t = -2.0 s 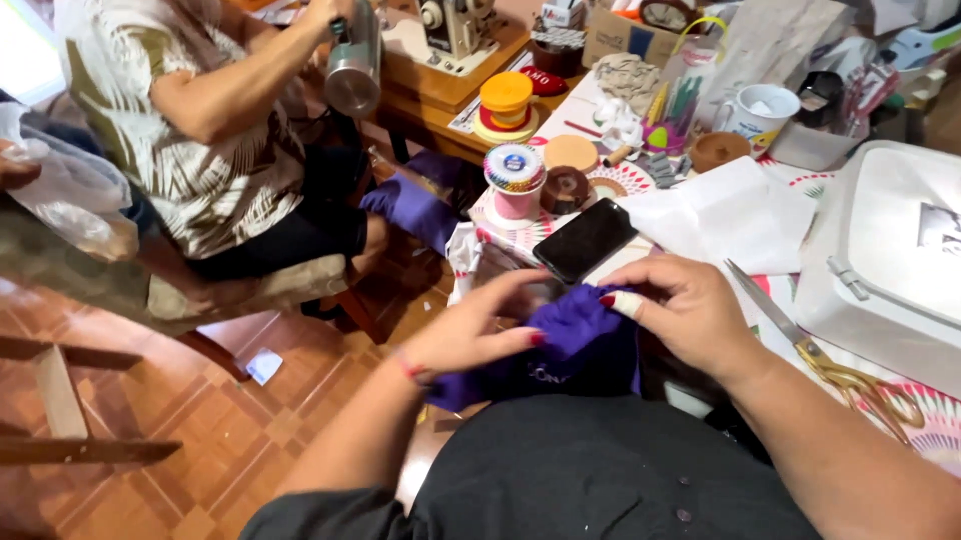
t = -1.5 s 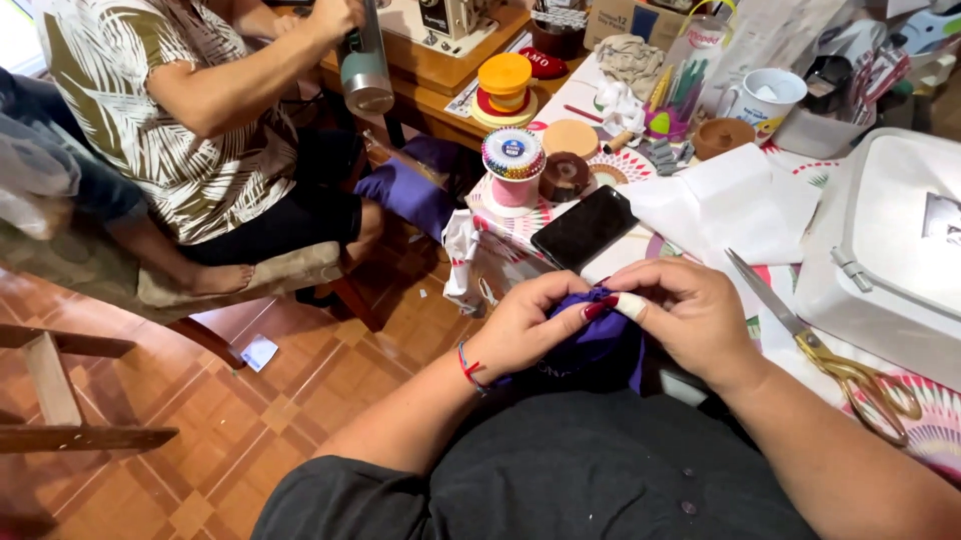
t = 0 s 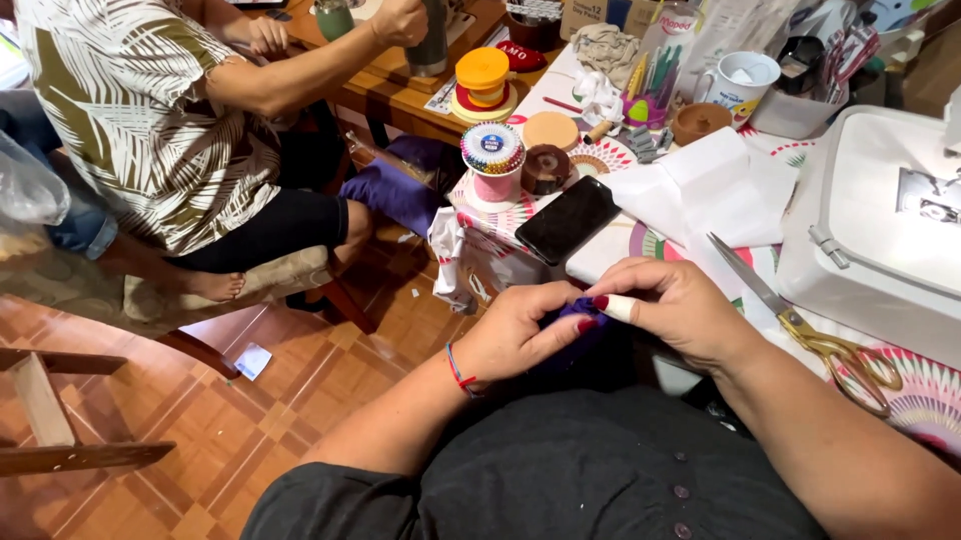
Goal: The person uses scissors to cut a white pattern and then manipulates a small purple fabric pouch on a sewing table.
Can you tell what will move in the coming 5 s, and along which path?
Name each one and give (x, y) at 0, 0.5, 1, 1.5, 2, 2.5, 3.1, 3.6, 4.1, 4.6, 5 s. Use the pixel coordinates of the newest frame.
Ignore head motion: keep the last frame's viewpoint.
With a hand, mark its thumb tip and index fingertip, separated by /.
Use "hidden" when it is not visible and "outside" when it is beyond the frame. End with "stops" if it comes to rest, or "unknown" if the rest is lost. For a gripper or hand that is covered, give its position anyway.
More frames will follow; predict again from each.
purple fabric pouch with yellow strap: (578, 333) (581, 338) (580, 332) (584, 335) (588, 331) (590, 340) (593, 304) (595, 314) (613, 318) (633, 371) (605, 365)
left hand: (590, 315)/(594, 312) (577, 308)/(582, 321) (574, 311)/(566, 330) (580, 312)/(582, 306) (574, 308)/(575, 318) (582, 321)/(581, 334) (558, 322)/(527, 338) (473, 354)/(456, 353) (438, 378)/(454, 391) (452, 311)/(466, 308) (544, 327)/(556, 317)
right hand: (598, 311)/(590, 294) (590, 303)/(583, 300) (597, 314)/(583, 300) (600, 308)/(591, 300) (610, 309)/(591, 302) (594, 324)/(595, 328) (674, 249)/(667, 242) (803, 191)/(782, 200) (811, 173)/(776, 207) (805, 363)/(789, 372) (607, 316)/(601, 320)

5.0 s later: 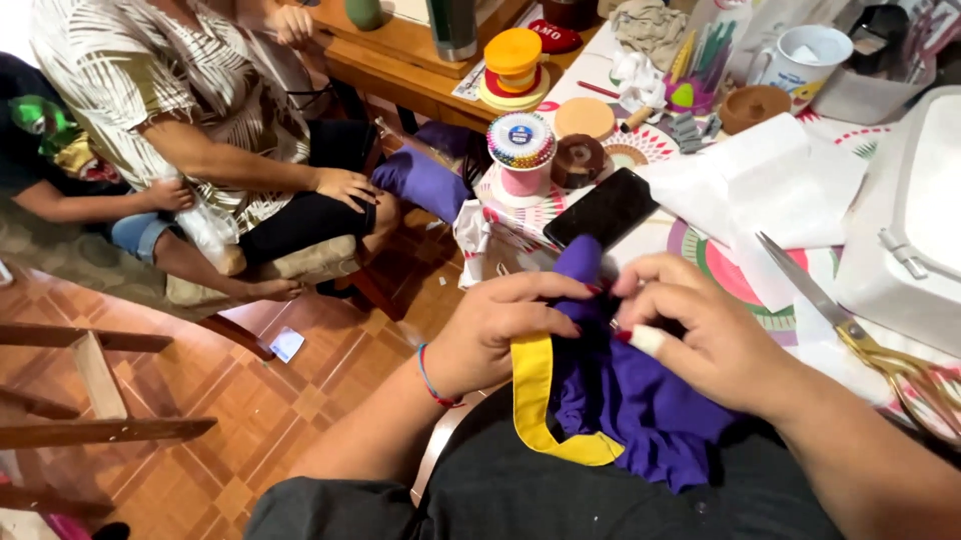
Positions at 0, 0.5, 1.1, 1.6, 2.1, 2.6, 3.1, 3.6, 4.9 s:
purple fabric pouch with yellow strap: (631, 387) (640, 349) (606, 340) (544, 310) (618, 337) (622, 338) (624, 374) (632, 356) (631, 381)
left hand: (564, 347)/(578, 334) (476, 392)/(490, 348) (531, 277)/(548, 277) (516, 209)/(507, 247) (571, 320)/(574, 293) (578, 293)/(585, 278) (622, 345)/(608, 311) (597, 341)/(603, 335) (618, 338)/(628, 333)
right hand: (635, 332)/(628, 335) (649, 344)/(648, 339) (631, 362)/(626, 359) (644, 363)/(631, 355) (672, 328)/(672, 320) (690, 318)/(677, 303) (640, 339)/(625, 304) (661, 314)/(657, 301) (635, 352)/(622, 345)

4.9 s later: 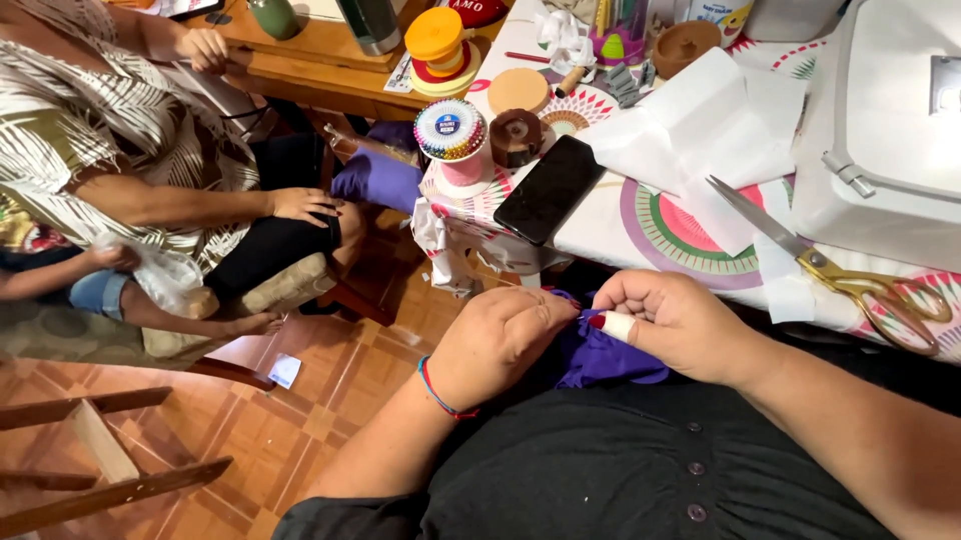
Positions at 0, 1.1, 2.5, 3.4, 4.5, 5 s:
purple fabric pouch with yellow strap: (598, 355) (601, 354) (609, 354) (609, 345) (602, 342) (586, 317)
left hand: (572, 317)/(583, 309) (562, 322)/(573, 311) (590, 335)/(587, 317) (593, 318)/(595, 319) (579, 314)/(592, 304) (554, 284)/(573, 257)
right hand: (600, 324)/(587, 318) (604, 331)/(593, 324) (620, 312)/(595, 314) (622, 303)/(602, 293) (609, 318)/(600, 303) (594, 271)/(591, 260)

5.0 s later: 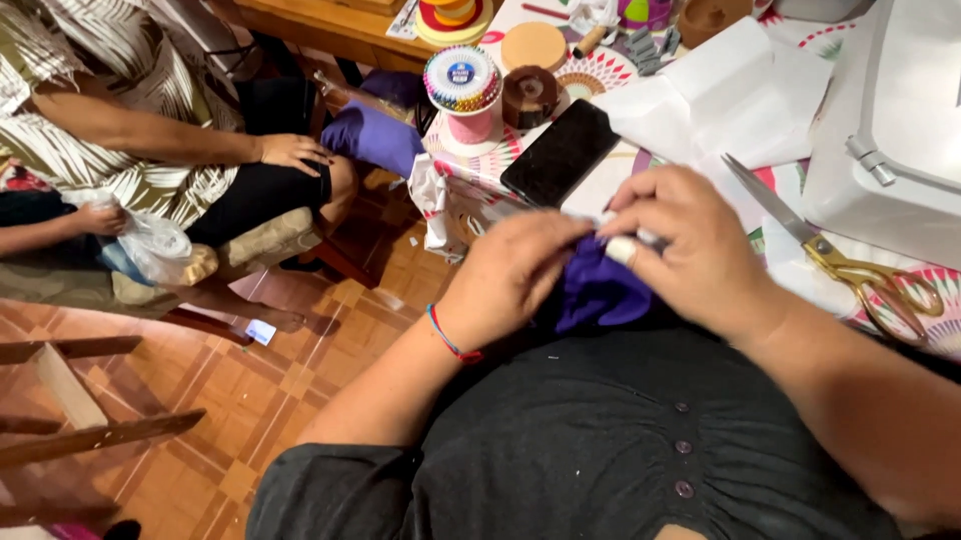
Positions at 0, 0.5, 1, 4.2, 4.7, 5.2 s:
purple fabric pouch with yellow strap: (598, 288) (611, 237) (525, 284) (410, 256) (378, 262) (401, 267)
left hand: (569, 252)/(591, 225) (574, 287)/(550, 261) (560, 322)/(530, 231) (411, 204)/(377, 204) (378, 193)/(349, 197) (445, 218)/(403, 212)
right hand: (609, 241)/(608, 230) (659, 164)/(652, 147) (549, 277)/(528, 271) (773, 373)/(756, 342) unknown

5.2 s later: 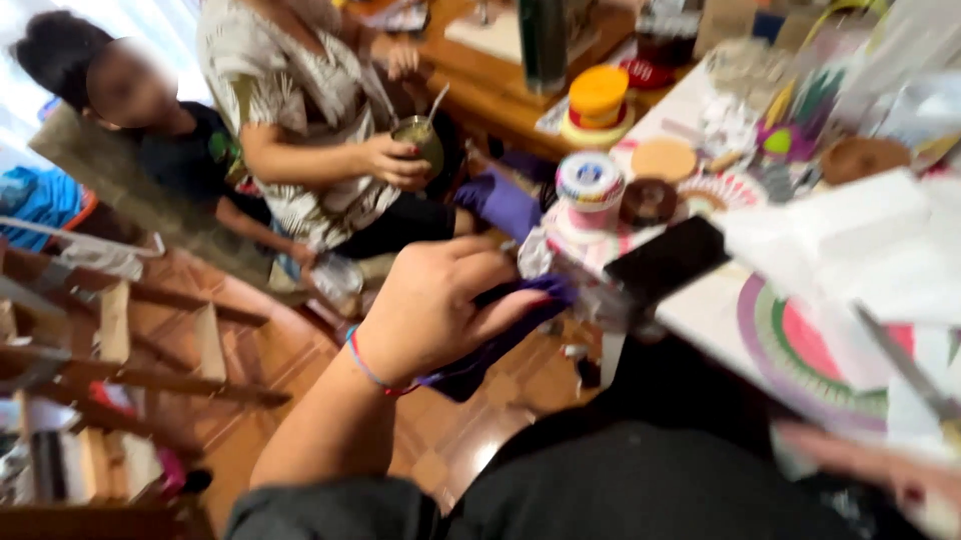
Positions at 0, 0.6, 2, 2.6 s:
purple fabric pouch with yellow strap: (495, 333) (592, 410) (702, 493) (709, 533)
left hand: (542, 304)/(510, 290) (599, 469)/(491, 349) (628, 499)/(670, 501) outside/(716, 490)

